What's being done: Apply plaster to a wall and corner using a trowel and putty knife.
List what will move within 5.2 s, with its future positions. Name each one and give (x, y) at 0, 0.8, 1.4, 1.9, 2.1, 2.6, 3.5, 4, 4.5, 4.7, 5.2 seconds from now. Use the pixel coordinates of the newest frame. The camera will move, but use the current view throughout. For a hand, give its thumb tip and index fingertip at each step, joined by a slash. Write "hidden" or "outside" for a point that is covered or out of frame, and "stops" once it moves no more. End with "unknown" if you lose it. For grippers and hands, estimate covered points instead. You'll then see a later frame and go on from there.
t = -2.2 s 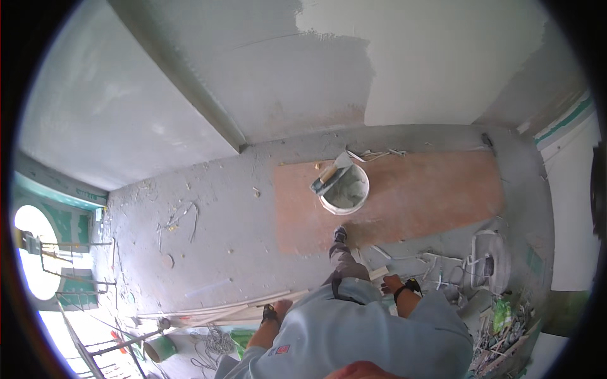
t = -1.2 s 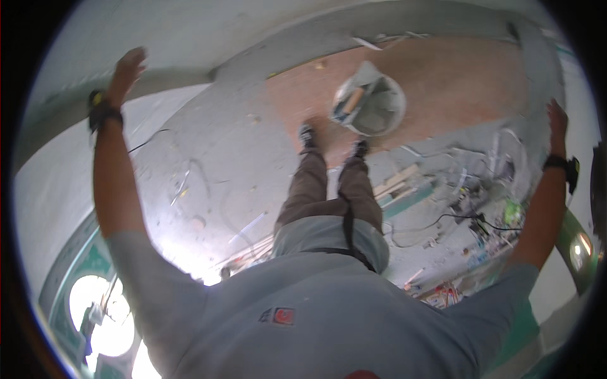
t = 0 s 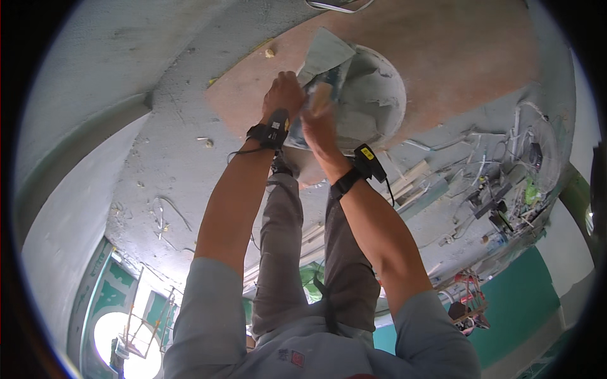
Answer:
rectangular steel trowel with wooden handle: (319, 100) (442, 202) (425, 225) (434, 211) (436, 211) (452, 246) hidden hidden hidden hidden outside
wide putty knife: (321, 55) (320, 80) (364, 131) (371, 126) (388, 138) (467, 222) hidden outside outside outside outside
left hand: (294, 90)/(284, 84) (309, 103)/(302, 99) (335, 116)/(327, 112) (325, 108)/(319, 101) (330, 118)/(318, 111) (367, 203)/(355, 185) unknown
right hand: (301, 108)/(312, 102) (447, 203)/(445, 206) (432, 228)/(431, 231) (437, 219)/(436, 222) (438, 219)/(439, 218) (453, 228)/(442, 214) unknown

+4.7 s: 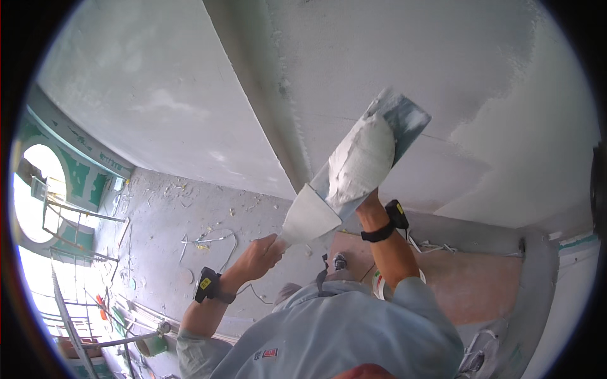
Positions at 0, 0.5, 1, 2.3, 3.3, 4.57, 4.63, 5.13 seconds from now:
rectangular steel trowel with wooden handle: (362, 159) (309, 190) (336, 159) (337, 142) (337, 137) (318, 61) (321, 57) (359, 50)
wide putty knife: (305, 219) (276, 200) (222, 157) (234, 211) (268, 314) (273, 280) (273, 279) (266, 295)
left hand: (282, 245)/(279, 253) (251, 221)/(248, 238) (209, 185)/(215, 203) (228, 236)/(227, 225) (275, 328)/(278, 333) (277, 289)/(279, 292) (277, 288)/(279, 292) (271, 297)/(273, 299)
right hand: (373, 163)/(348, 150) (319, 184)/(326, 190) (342, 174)/(342, 175) (324, 156)/(316, 140) (325, 160)/(332, 152) (322, 82)/(329, 83) (321, 77)/(328, 79) (332, 74)/(339, 74)

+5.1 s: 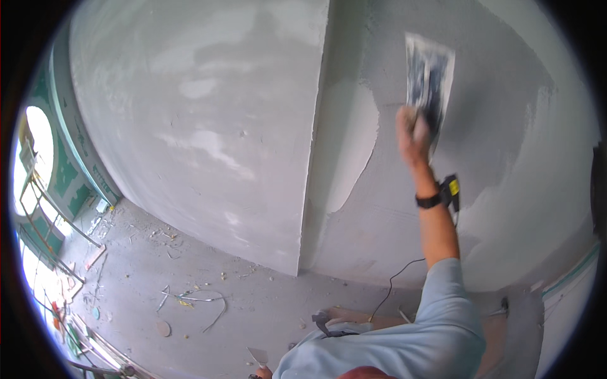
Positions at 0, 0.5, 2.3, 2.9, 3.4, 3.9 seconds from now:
rectangular steel trowel with wooden handle: (427, 95) (366, 171) (335, 256) (348, 171) (320, 154) (239, 220)
wide putty knife: (258, 357) (229, 353) (226, 341) (223, 270) (264, 259) (201, 259)
left hand: (264, 360)/(265, 361) (232, 363)/(235, 364) (231, 359)/(228, 362) (220, 296)/(220, 298) (230, 276)/(240, 287) (188, 280)/(198, 290)
right hand: (396, 117)/(396, 119) (359, 180)/(352, 181) (326, 259)/(328, 256) (353, 189)/(360, 191) (291, 181)/(302, 157) (258, 201)/(263, 192)

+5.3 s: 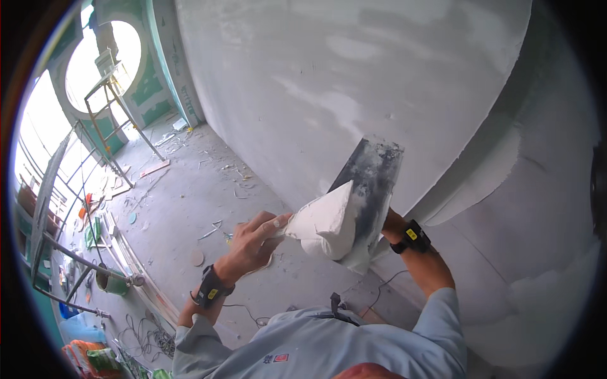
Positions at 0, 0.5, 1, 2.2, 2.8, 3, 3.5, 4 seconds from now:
rectangular steel trowel with wooden handle: (365, 204) (409, 174) (527, 73) (457, 132) (432, 201) (451, 205) (410, 221) (469, 205)
wide putty knife: (320, 218) (267, 188) (298, 254) (287, 235) (310, 216) (361, 212) (376, 220) (376, 204)
left hand: (282, 236)/(290, 215) (249, 211)/(253, 201) (276, 264)/(279, 259) (269, 248)/(267, 250) (294, 232)/(289, 243) (334, 224)/(332, 236) (345, 226)/(352, 243) (344, 216)/(350, 231)
right hand: (354, 209)/(354, 191) (398, 181)/(410, 166) (541, 64)/(522, 69) (456, 132)/(454, 137) (431, 218)/(434, 221) (456, 209)/(453, 212) (429, 224)/(435, 227) (456, 203)/(456, 207)

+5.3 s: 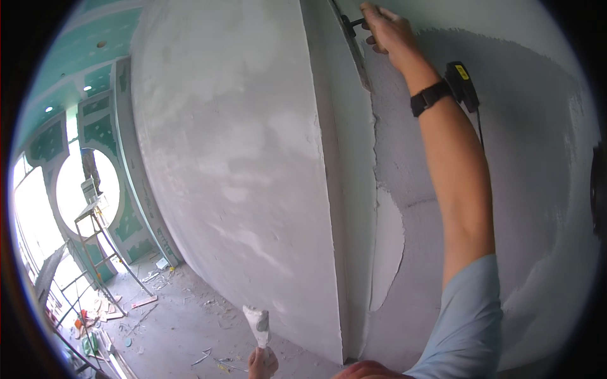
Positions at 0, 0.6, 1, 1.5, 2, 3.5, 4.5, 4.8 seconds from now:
rectangular steel trowel with wooden handle: (351, 36) (344, 56) (350, 182) (345, 294) (377, 308) (390, 56) (374, 297) (369, 321)
wide putty knife: (258, 326) (241, 329) (251, 321) (254, 328) (338, 330) (297, 322) (277, 324) (276, 323)
left hand: (258, 347)/(267, 351) (243, 350)/(253, 353) (248, 344)/(261, 351) (251, 351)/(265, 360) (321, 348)/(328, 357) (282, 341)/(289, 343) (262, 335)/(268, 348) (264, 333)/(271, 348)
right hand: (370, 1)/(368, 9) (356, 12)/(358, 21) (375, 173)/(380, 157) (363, 301)/(367, 288) (397, 318)/(386, 309) (373, 11)/(379, 26) (371, 309)/(373, 306) (360, 332)/(364, 333)

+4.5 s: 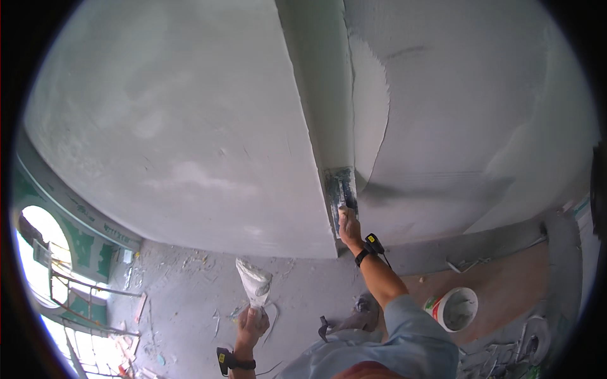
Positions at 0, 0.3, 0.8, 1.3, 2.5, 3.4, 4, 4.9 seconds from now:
rectangular steel trowel with wooden handle: (341, 200) (343, 225) (375, 222) (374, 266) (400, 255) (369, 223) (369, 187) (367, 91)
wide putty knife: (254, 285) (253, 287) (317, 265) (287, 267) (308, 283) outside (318, 375) (326, 347)
left hand: (248, 309)/(262, 315) (248, 310)/(264, 317) (297, 288)/(307, 293) (270, 293)/(288, 294) (276, 316)/(279, 302) outside outside (330, 361)/(331, 362)
right hand: (343, 216)/(343, 210) (339, 241)/(343, 240) (386, 227)/(391, 229) (392, 264)/(400, 258) (387, 269)/(377, 255) (363, 237)/(366, 229) (363, 210)/(366, 203) (377, 125)/(382, 119)

